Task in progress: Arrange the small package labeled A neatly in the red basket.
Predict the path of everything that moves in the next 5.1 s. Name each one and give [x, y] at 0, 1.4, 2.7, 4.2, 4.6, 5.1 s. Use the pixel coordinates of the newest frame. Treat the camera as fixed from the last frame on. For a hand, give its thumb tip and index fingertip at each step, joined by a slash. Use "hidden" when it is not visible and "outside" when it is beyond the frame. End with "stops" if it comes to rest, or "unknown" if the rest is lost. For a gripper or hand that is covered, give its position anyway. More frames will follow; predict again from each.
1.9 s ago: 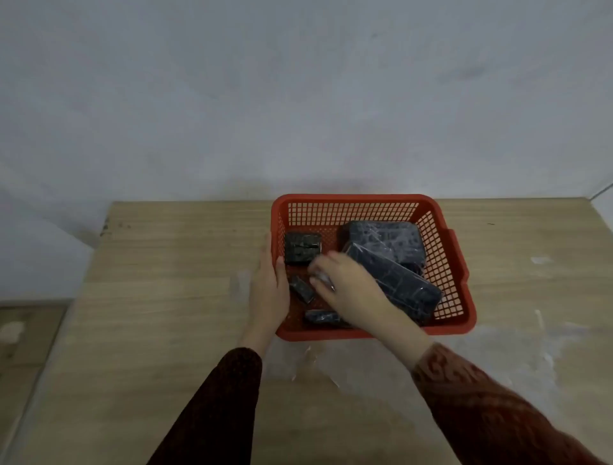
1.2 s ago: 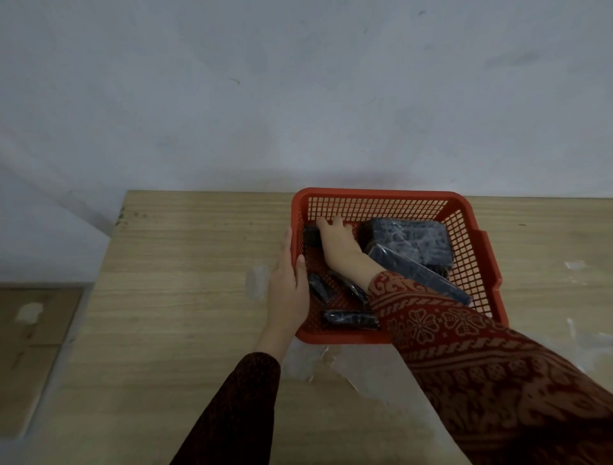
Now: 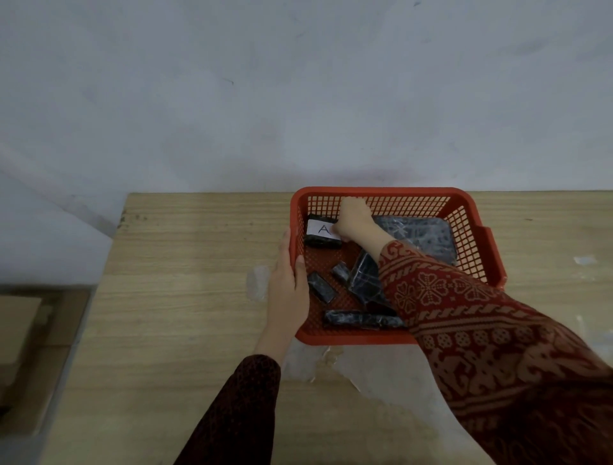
small slim black package labeled A: [342, 273] [342, 273] [341, 273] [322, 256] [329, 256] [329, 256]
long flat black package: [369, 278] [598, 339] [594, 449] stops
left hand: [302, 255]/[287, 228] [364, 338]/[356, 339] [313, 279]/[293, 241] stops
right hand: [332, 229]/[340, 220] [526, 320]/[604, 288] [351, 298]/[347, 271] [330, 266]/[332, 256] [327, 285]/[328, 272] [336, 273]/[333, 262]

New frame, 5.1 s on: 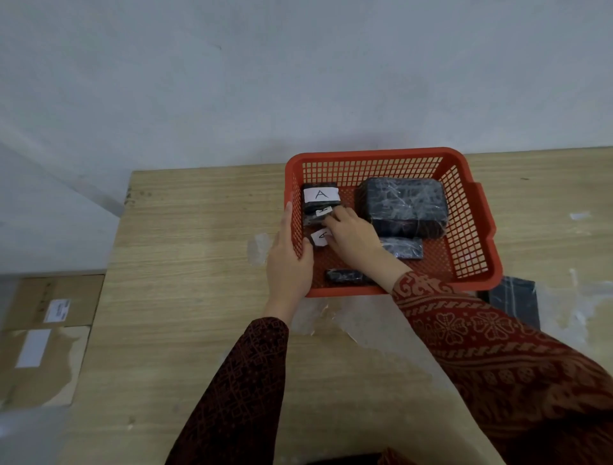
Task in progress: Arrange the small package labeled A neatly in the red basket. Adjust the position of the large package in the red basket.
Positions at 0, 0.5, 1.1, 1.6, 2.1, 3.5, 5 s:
medium black package with wide A label: [400, 248] [394, 249] [339, 257] [329, 253] [324, 253] stops
thin stick-shaped black package: [349, 276] [349, 276] [349, 276] [349, 276] [365, 277] [392, 279] [392, 279]
left hand: [305, 238]/[287, 201] [306, 239]/[290, 202] [306, 240]/[289, 202] [305, 240]/[289, 203] [305, 240]/[289, 202] [374, 237]/[368, 207] [399, 215]/[366, 165]
right hand: [331, 234]/[329, 224] [405, 262]/[403, 234] [341, 262]/[346, 251] [336, 252]/[341, 235] [388, 284]/[382, 268] [415, 228]/[442, 197] [427, 199]/[450, 179]

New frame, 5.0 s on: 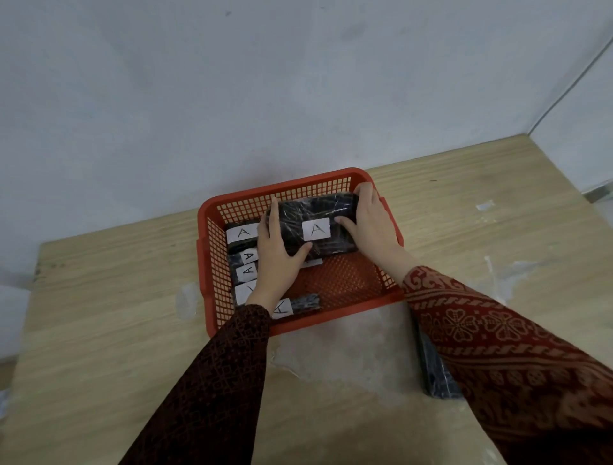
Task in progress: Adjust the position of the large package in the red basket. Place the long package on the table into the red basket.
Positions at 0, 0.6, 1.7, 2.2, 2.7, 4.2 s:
long flat black package: [433, 355] [433, 355] [550, 327] [359, 254] [336, 263] [339, 270]
left hand: [313, 242]/[271, 200] [317, 242]/[306, 223] [506, 285]/[493, 249] [321, 238]/[284, 242] [305, 271]/[288, 265] [309, 274]/[301, 267]
right hand: [338, 220]/[354, 199] [338, 258]/[338, 228] [610, 349]/[573, 341] [398, 247]/[413, 214] [372, 271]/[388, 226] [339, 295]/[355, 281]

